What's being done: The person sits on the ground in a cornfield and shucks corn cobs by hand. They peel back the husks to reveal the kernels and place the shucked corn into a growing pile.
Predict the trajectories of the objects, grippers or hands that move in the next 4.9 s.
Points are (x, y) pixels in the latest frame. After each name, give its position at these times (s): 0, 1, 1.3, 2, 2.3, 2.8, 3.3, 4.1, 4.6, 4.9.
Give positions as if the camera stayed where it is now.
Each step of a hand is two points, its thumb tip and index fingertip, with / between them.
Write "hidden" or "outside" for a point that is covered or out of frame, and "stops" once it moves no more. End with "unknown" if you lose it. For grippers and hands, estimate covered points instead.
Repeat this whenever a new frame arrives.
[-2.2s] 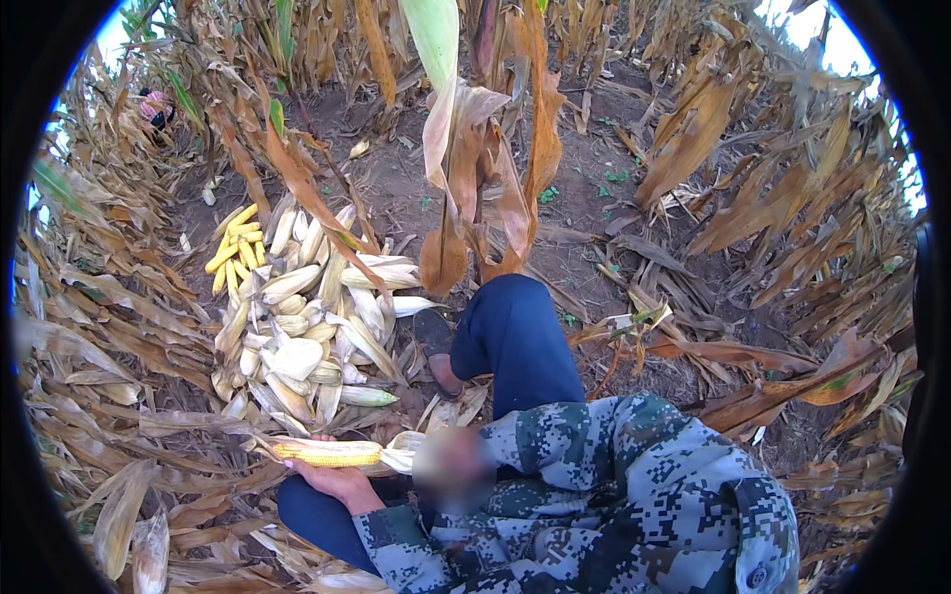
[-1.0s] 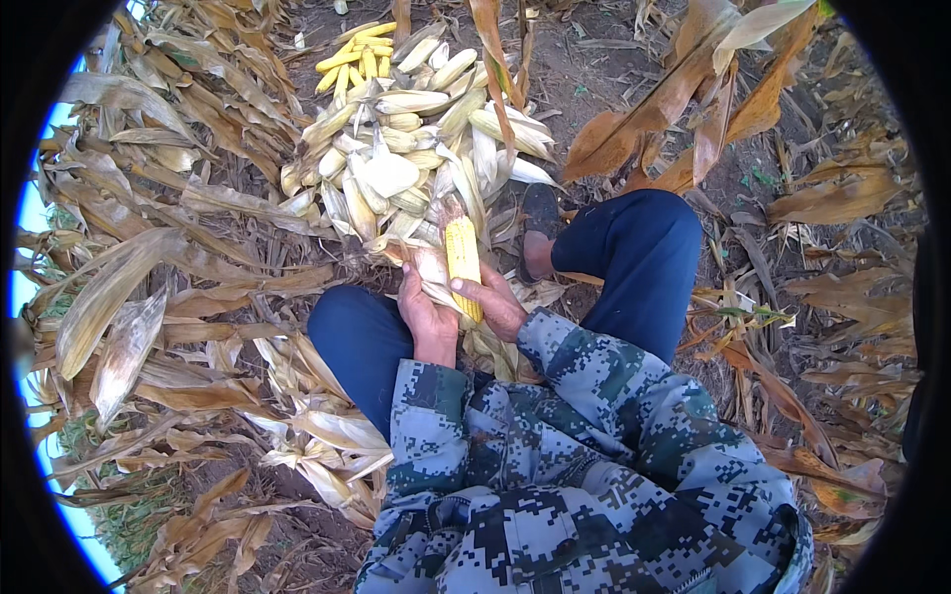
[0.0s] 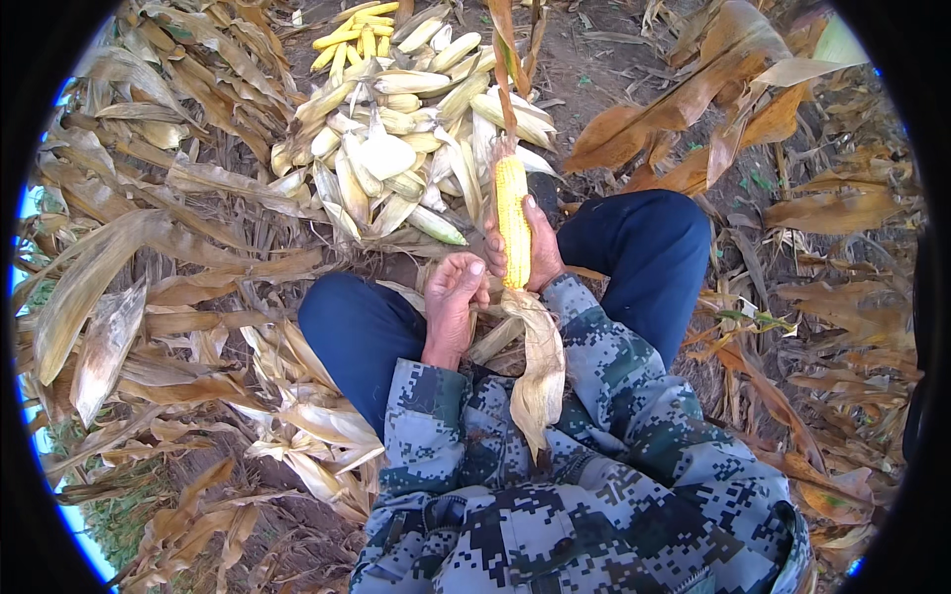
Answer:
yellow corn cob: (513, 223) (489, 249) (513, 222) (505, 238) (518, 257) (346, 35) hidden hidden hidden hidden
dry corn husk: (538, 368) (554, 379) (514, 362) (508, 378) (511, 373) (497, 364) (282, 398) hidden hidden hidden
left hand: (479, 263)/(478, 262) (421, 242)/(435, 243) (487, 249)/(498, 249) (527, 333)/(530, 321) (513, 324)/(511, 310) (507, 298)/(497, 279) (217, 393)/(202, 394) (330, 233)/(326, 224) (366, 214)/(346, 208) (370, 216)/(342, 207)
right hand: (531, 194)/(488, 225) (504, 222)/(468, 258) (529, 200)/(492, 221) (504, 206)/(487, 246) (514, 236)/(505, 250) (384, 74)/(396, 76) (506, 121)/(504, 122) (548, 185)/(543, 170) (558, 205)/(541, 174) (563, 213)/(541, 178)

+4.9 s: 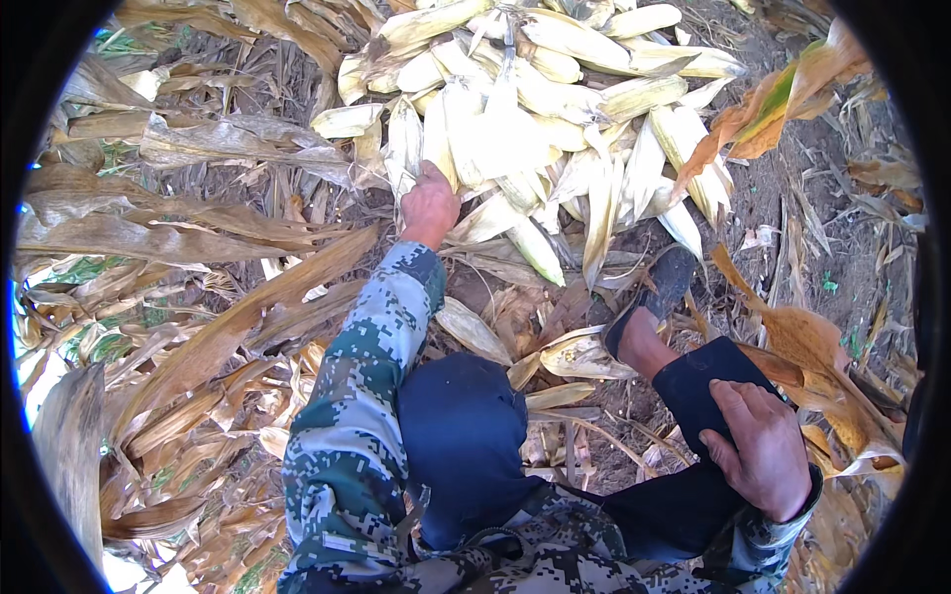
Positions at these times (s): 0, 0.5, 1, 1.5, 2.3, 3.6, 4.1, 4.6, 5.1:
large ear of corn: (438, 143) (441, 197) (573, 352) (657, 445) (620, 414) (578, 408) (565, 348) (585, 388) (610, 413)
left hand: (459, 197)/(424, 171) (426, 203)/(442, 201) (518, 361)/(551, 341) (603, 432)/(644, 445) (605, 443)/(609, 398) (551, 298)/(575, 293) (520, 286)/(578, 273) (536, 353)/(612, 323) (591, 411)/(617, 358)
right hand: (714, 439)/(723, 385) (705, 447)/(715, 408) (593, 499)/(635, 475) (600, 503)/(630, 477) (702, 364)/(660, 353) (648, 488)/(603, 493) (609, 536)/(584, 542) (625, 446)/(633, 393) (586, 444)/(588, 393)

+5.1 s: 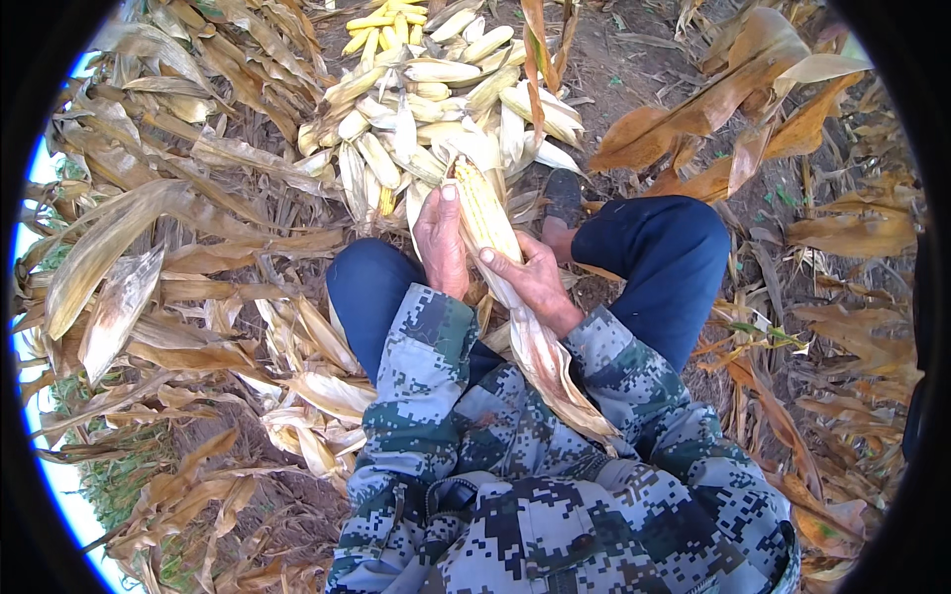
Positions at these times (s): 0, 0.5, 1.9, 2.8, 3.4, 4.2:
large ear of corn: (486, 220) (486, 235) (509, 246) (553, 225) (529, 245) (527, 243)
pale corn husk: (553, 371) (558, 376) (552, 371) (508, 321) (497, 358) (500, 362)
left hand: (445, 188)/(465, 176) (449, 198)/(459, 198) (457, 234)/(460, 218) (472, 355)/(478, 362) (528, 250)/(498, 193) (443, 214)/(463, 217)
right hand: (484, 253)/(485, 241) (478, 262)/(484, 242) (490, 241)/(493, 232) (585, 166)/(562, 170) (522, 236)/(509, 203) (538, 224)/(511, 193)

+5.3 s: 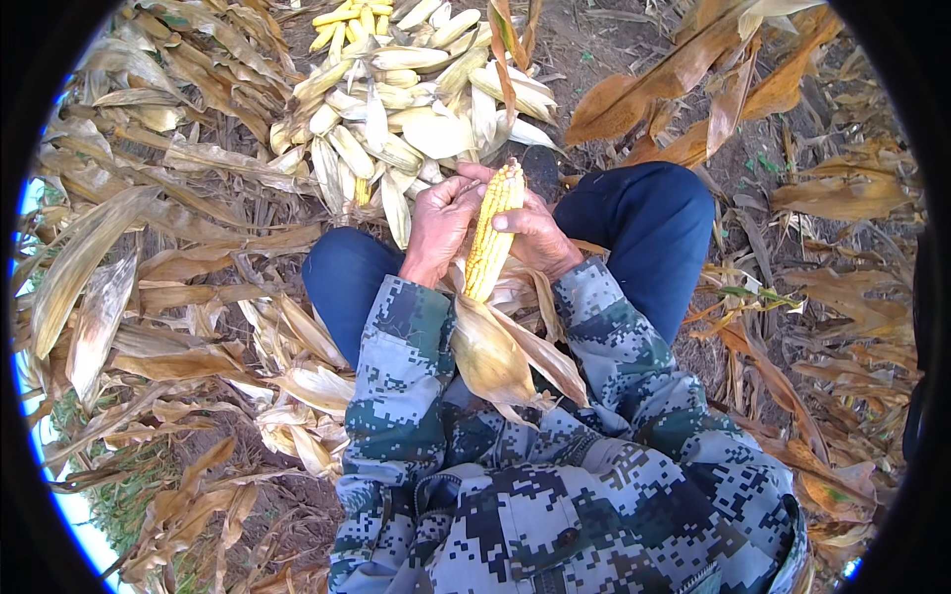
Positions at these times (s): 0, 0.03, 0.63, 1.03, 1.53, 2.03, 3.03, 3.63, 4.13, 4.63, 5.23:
large ear of corn: (495, 230) (495, 231) (542, 193) (528, 193) (446, 197) (401, 197) (447, 215) (461, 231) (439, 213) (488, 208) (367, 31)
pale corn husk: (498, 356) (498, 357) (495, 323) (476, 304) (464, 320) (453, 334) (480, 345) (470, 57) (318, 459) stops
left hand: (481, 186)/(490, 184) (480, 187)/(490, 185) (461, 248)/(462, 239) (460, 214)/(432, 173) (469, 212)/(470, 196) (388, 206)/(421, 189) (420, 196)/(460, 209) (436, 210)/(462, 215) (429, 213)/(454, 217) (481, 226)/(475, 217) (477, 225)/(463, 218)
right hand: (502, 220)/(463, 174) (502, 220)/(463, 174) (548, 168)/(537, 138) (508, 167)/(519, 151) (477, 193)/(471, 181) (450, 276)/(442, 245) (474, 292)/(478, 274) (480, 43)/(492, 37) (302, 282)/(303, 228) (488, 206)/(472, 215) (378, 42)/(378, 51)

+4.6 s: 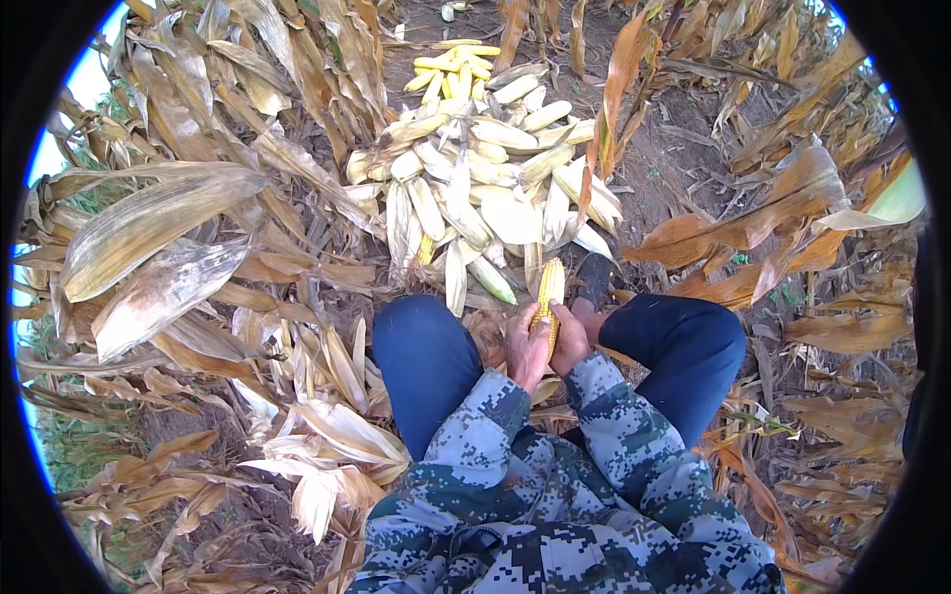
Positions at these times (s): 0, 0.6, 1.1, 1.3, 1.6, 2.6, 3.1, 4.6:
large ear of corn: (548, 304) (486, 103) hidden hidden hidden hidden hidden hidden
slender ear of corn: (556, 208) (556, 208) (556, 208) (556, 208) (556, 208) (554, 221) (551, 316) (545, 305)
left hand: (541, 320)/(536, 310) (541, 320)/(527, 309) (567, 328)/(564, 316) (566, 328)/(566, 318) (561, 328)/(563, 321) (558, 328)/(555, 317) (547, 328)/(524, 288) (565, 340)/(553, 310)
right hand: (548, 303)/(530, 306) (495, 119)/(489, 125) (531, 270)/(532, 271) (549, 281)/(550, 282) (553, 252)/(556, 256) (570, 222)/(568, 232) (591, 312)/(577, 318) (580, 285)/(580, 285)

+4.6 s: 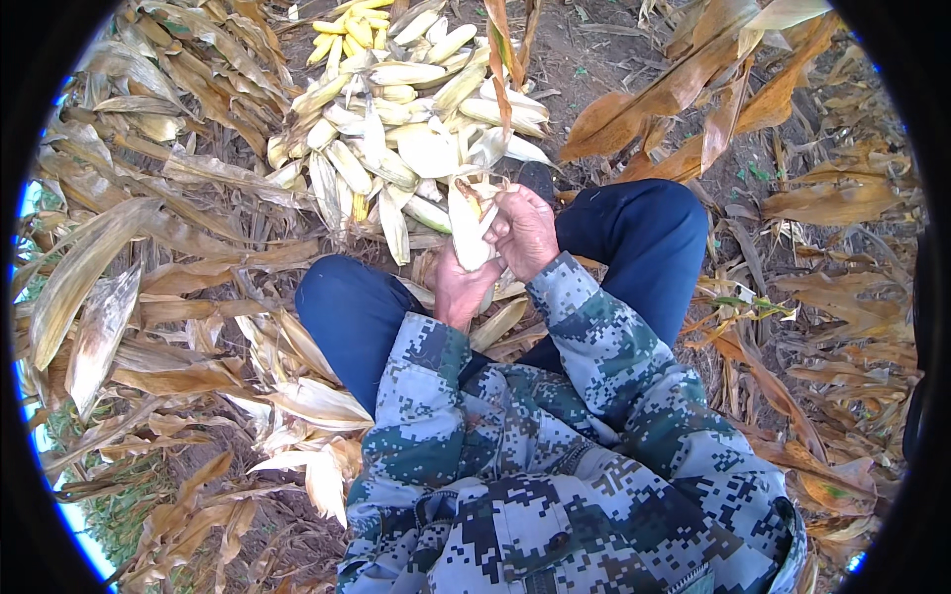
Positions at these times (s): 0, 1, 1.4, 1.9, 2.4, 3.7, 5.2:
slender ear of corn: (471, 226) (426, 245) (416, 222) (432, 225) (450, 231) (480, 238) (500, 246)
left hand: (502, 256)/(482, 228) (373, 212)/(400, 207) (356, 184)/(379, 173) (401, 200)/(427, 190) (426, 214)/(437, 208) (400, 225)/(425, 224) (521, 330)/(523, 313)
right hand: (500, 194)/(500, 194) (494, 356)/(487, 363) (519, 353)/(501, 330) (445, 243)/(447, 216) (441, 239)/(451, 212) (498, 191)/(484, 198) (489, 179)/(466, 207)

